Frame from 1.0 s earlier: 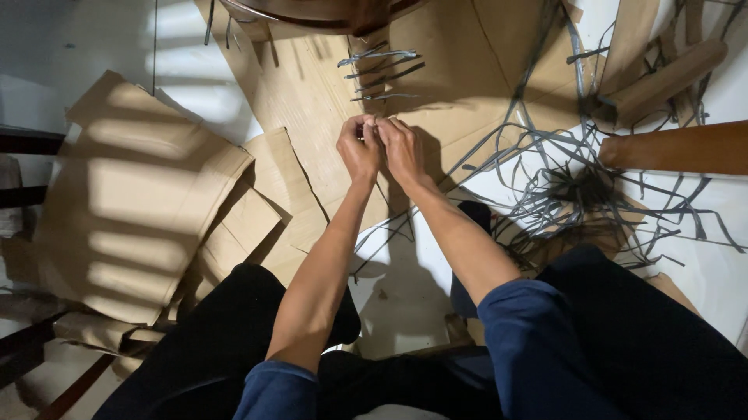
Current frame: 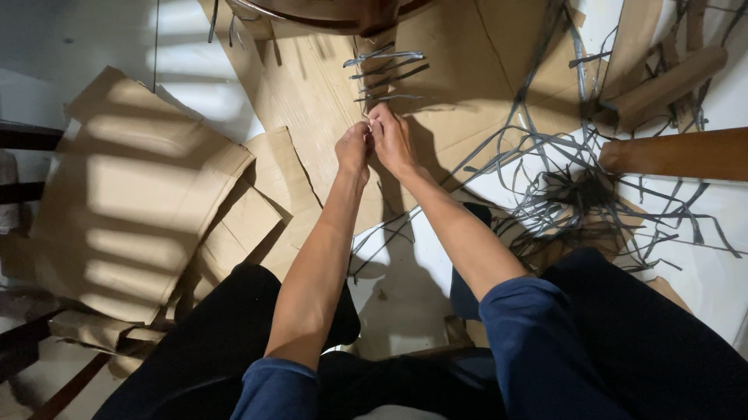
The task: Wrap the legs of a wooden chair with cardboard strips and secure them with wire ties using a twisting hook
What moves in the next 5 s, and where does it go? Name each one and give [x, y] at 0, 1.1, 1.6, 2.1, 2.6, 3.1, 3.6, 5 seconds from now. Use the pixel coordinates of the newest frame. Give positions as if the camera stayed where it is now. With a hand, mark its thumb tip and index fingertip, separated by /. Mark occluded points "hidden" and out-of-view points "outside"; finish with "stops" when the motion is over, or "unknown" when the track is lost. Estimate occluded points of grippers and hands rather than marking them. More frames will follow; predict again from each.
thin gray tie strip: [369, 121] [369, 109] [368, 109] [367, 119] [366, 113] [367, 108] [363, 106] [371, 105]
left hand: [368, 123]/[368, 125] [345, 116]/[341, 117] [353, 110]/[356, 114] [358, 113]/[356, 113] [368, 113]/[361, 110] [368, 113]/[362, 109] [365, 111]/[361, 109] [360, 111]/[360, 111]
right hand: [374, 122]/[369, 120] [387, 105]/[389, 110] [384, 114]/[380, 116] [369, 128]/[365, 128] [371, 121]/[372, 115] [372, 112]/[372, 109] [368, 111]/[363, 108] [388, 103]/[381, 105]

